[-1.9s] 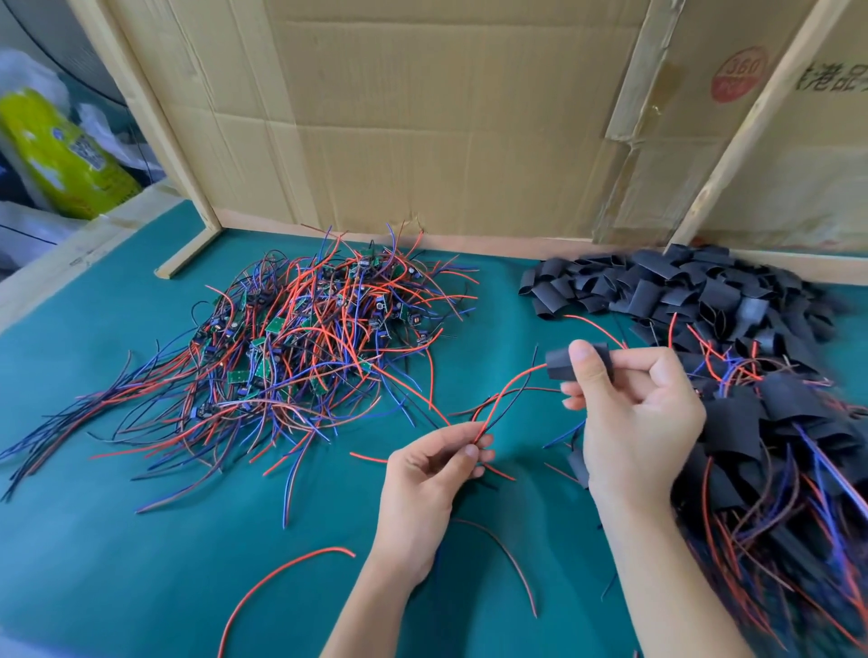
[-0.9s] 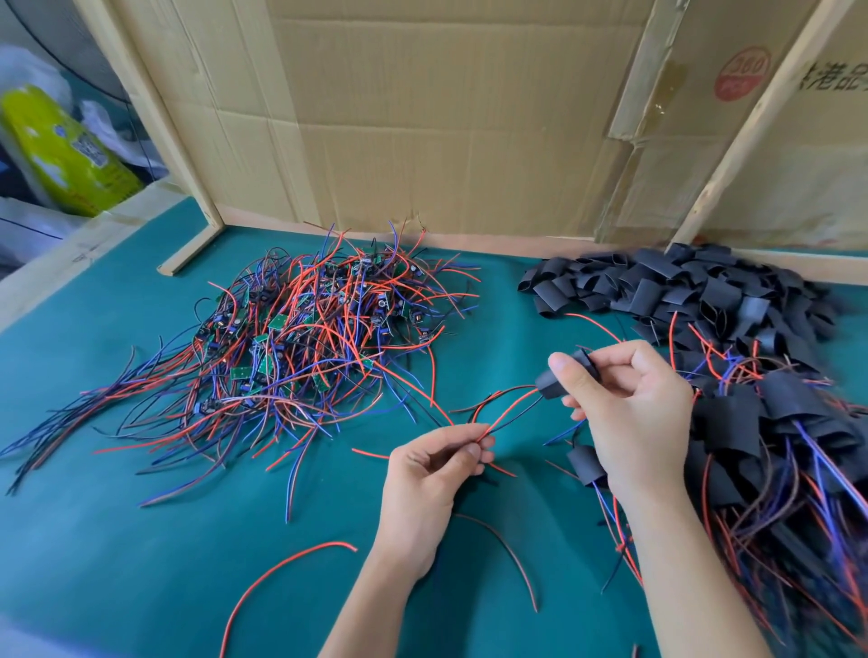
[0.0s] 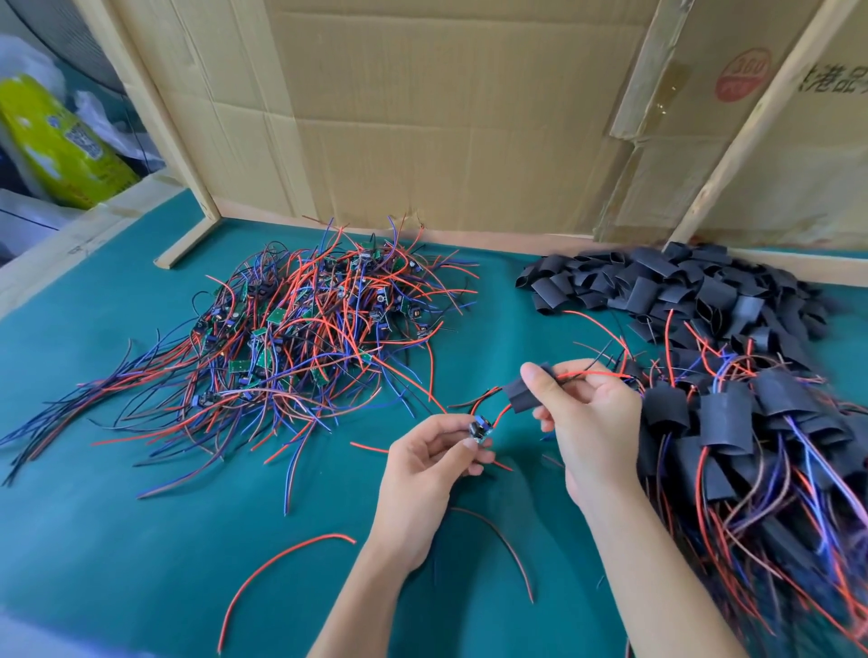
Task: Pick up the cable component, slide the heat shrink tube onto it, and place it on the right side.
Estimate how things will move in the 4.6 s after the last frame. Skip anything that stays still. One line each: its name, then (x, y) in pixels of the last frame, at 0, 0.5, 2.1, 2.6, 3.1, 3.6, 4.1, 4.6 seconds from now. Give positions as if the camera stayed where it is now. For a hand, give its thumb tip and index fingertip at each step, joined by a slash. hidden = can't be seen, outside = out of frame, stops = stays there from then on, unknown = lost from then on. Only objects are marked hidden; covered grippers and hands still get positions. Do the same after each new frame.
small circuit board with colored wires: (479, 429) (471, 429) (716, 413) (703, 412) (689, 411) stops
black heat shrink tube: (530, 388) (493, 406) (716, 407) (702, 408) (689, 409) stops
small circuit board with colored wires: hidden hidden hidden hidden (381, 317) (413, 308) (451, 429) (455, 451)
left hand: (477, 446)/(479, 429) (472, 441)/(468, 429) (477, 441)/(476, 439) (465, 447)/(477, 439) (459, 449)/(475, 440) (454, 441)/(464, 428) (441, 417)/(471, 416) (453, 428)/(471, 417)
right hand: (529, 367)/(548, 381) (494, 392)/(506, 382) (707, 373)/(734, 322) (494, 351)/(489, 351) (368, 321)/(395, 333) (425, 316)/(430, 323) (468, 472)/(479, 486) (533, 340)/(532, 351)

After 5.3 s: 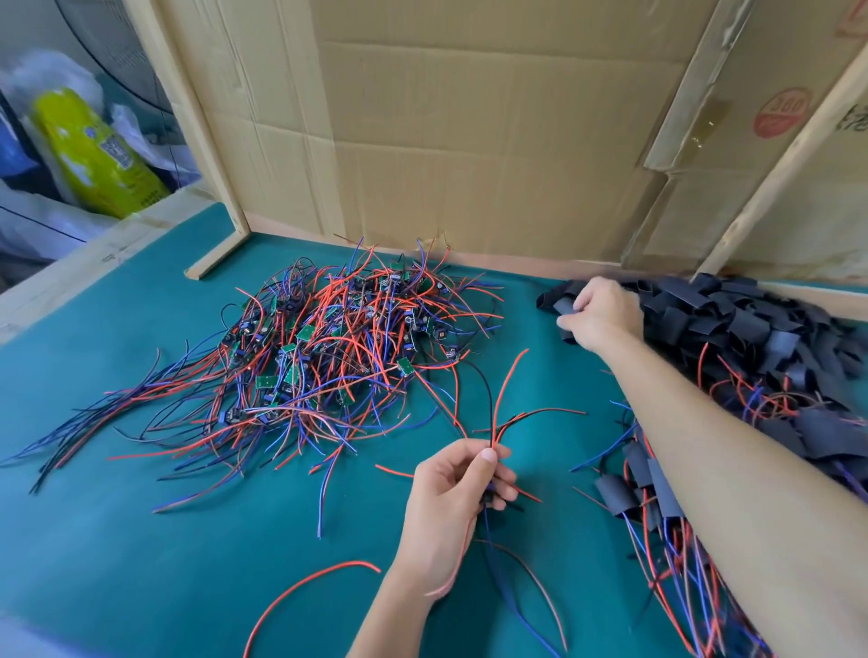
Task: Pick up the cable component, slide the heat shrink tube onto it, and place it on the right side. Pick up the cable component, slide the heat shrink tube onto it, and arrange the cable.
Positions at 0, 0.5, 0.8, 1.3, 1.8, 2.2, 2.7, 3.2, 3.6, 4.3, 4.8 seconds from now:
small circuit board with colored wires: (487, 486) (486, 491) (486, 491) (483, 496) (480, 500) (480, 501) (478, 497) (478, 496) (478, 493) (505, 455) (494, 446)
black heat shrink tube: (566, 308) (566, 360) (548, 356) (556, 351) (551, 359) (548, 373) (560, 378) (531, 396) (497, 436) (526, 418) (504, 433)
left hand: (487, 455)/(506, 462) (489, 458)/(510, 458) (488, 459)/(512, 459) (493, 464)/(514, 470) (494, 466)/(513, 474) (492, 464)/(511, 472) (491, 461)/(509, 464) (489, 458)/(508, 462) (491, 459)/(475, 456) (504, 469)/(498, 461) (485, 461)/(483, 460)
right hand: (561, 317)/(578, 309) (568, 350)/(571, 340) (565, 344)/(570, 348) (562, 349)/(584, 328) (546, 358)/(578, 335) (526, 376)/(556, 350) (549, 369)/(586, 346) (521, 394)/(551, 358) (483, 430)/(533, 376) (519, 408)/(534, 397) (498, 430)/(515, 414)

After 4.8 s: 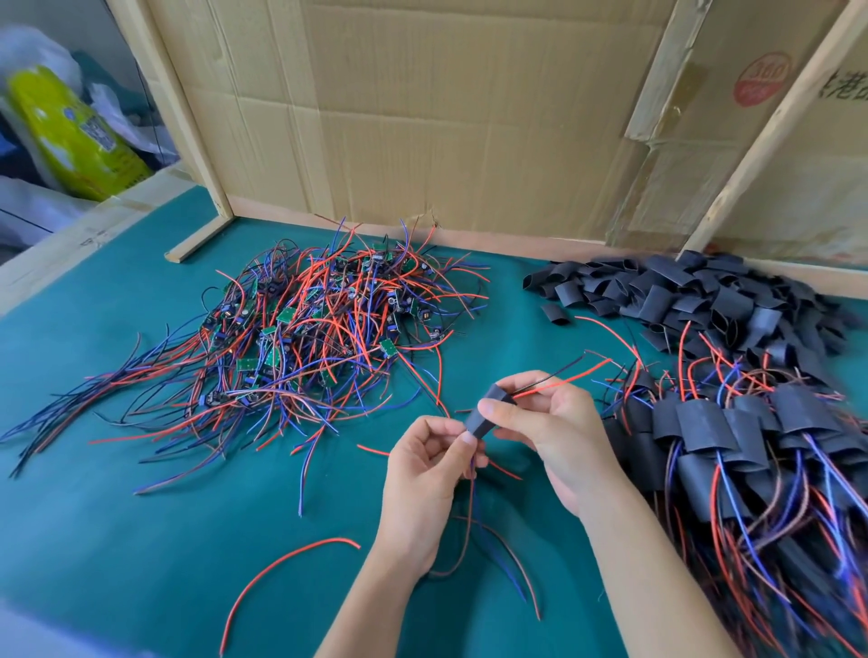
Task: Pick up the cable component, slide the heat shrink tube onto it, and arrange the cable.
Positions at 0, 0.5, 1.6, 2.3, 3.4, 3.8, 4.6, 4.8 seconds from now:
small circuit board with colored wires: (477, 425) (479, 427) (728, 397) stops
black heat shrink tube: (487, 411) (481, 422) (726, 393) stops
small circuit board with colored wires: (387, 349) (387, 349) (392, 346) (460, 382) (457, 417) (457, 415) (470, 425) (468, 427)
black heat shrink tube: (555, 313) (555, 313) (555, 313) (555, 313) (544, 317) (541, 318) (481, 399) (478, 413)
left hand: (466, 438)/(464, 437) (482, 439)/(469, 446) (465, 452)/(474, 446) (442, 412)/(484, 424) (448, 422)/(484, 434) (447, 424)/(483, 435) (458, 428)/(487, 451) (463, 424)/(485, 455)
right hand: (478, 408)/(496, 392) (476, 390)/(477, 400) (388, 350)/(401, 345) (457, 392)/(461, 431) (544, 330)/(548, 320) (542, 332)/(534, 322) (487, 409)/(494, 393) (486, 421)/(487, 399)

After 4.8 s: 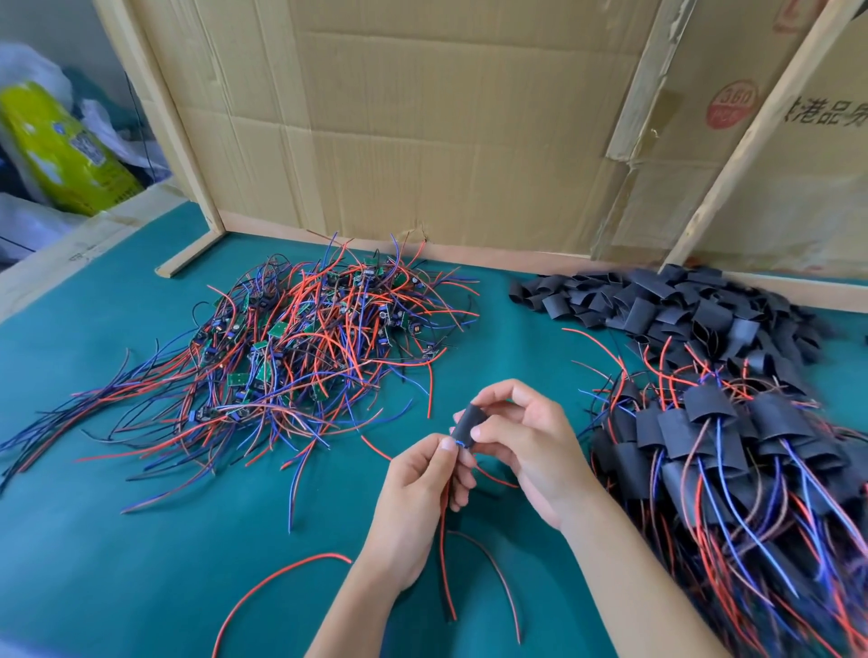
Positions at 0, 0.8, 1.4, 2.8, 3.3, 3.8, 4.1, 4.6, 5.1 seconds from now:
small circuit board with colored wires: (458, 438) (497, 436) hidden (562, 377) stops
black heat shrink tube: (468, 425) (499, 434) (564, 376) stops
small circuit board with colored wires: hidden hidden (402, 330) (449, 477) (446, 474) (435, 473) stops
black heat shrink tube: hidden hidden hidden hidden hidden (560, 277) (535, 351) (547, 369) (521, 386)
left hand: (453, 436)/(475, 466) (474, 445)/(473, 472) (456, 460)/(472, 458) (441, 431)/(482, 448) (452, 450)/(477, 444) (438, 433)/(470, 442) (442, 439)/(464, 432) (442, 438)/(463, 433) (447, 443)/(468, 437)
right hand: (476, 432)/(477, 410) (491, 426)/(500, 414) (405, 343)/(405, 345) (448, 452)/(470, 468) (535, 315)/(550, 308) (561, 276)/(570, 263) (530, 348)/(554, 344) (552, 353)/(565, 359) (523, 368)/(536, 365)

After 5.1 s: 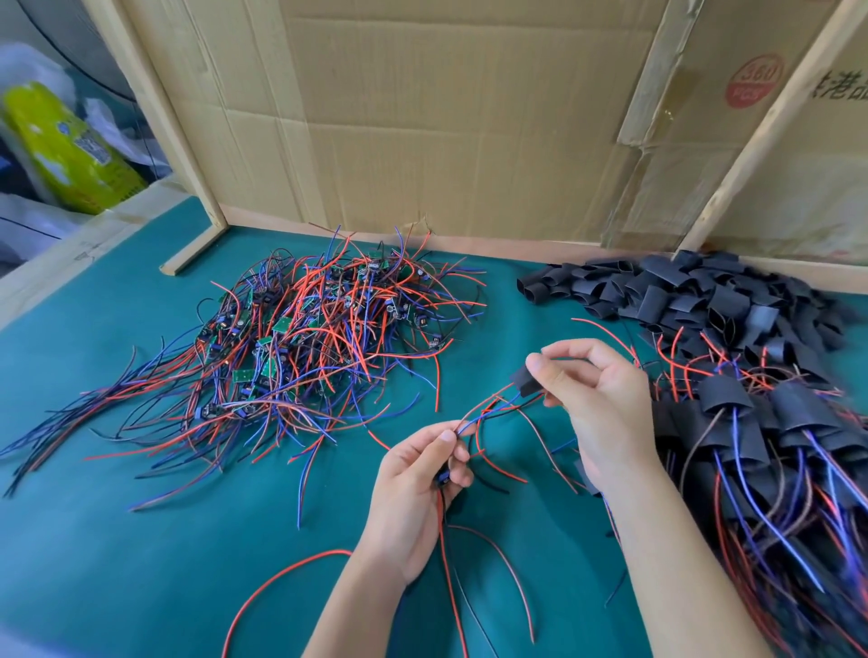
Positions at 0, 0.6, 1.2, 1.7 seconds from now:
black heat shrink tube: (530, 379) (455, 454) (458, 458) (455, 466)
left hand: (455, 437)/(476, 431) (463, 450)/(493, 413) (459, 417)/(495, 439) (452, 428)/(490, 461)
right hand: (531, 360)/(545, 356) (447, 420)/(450, 436) (454, 400)/(463, 425) (466, 392)/(470, 422)

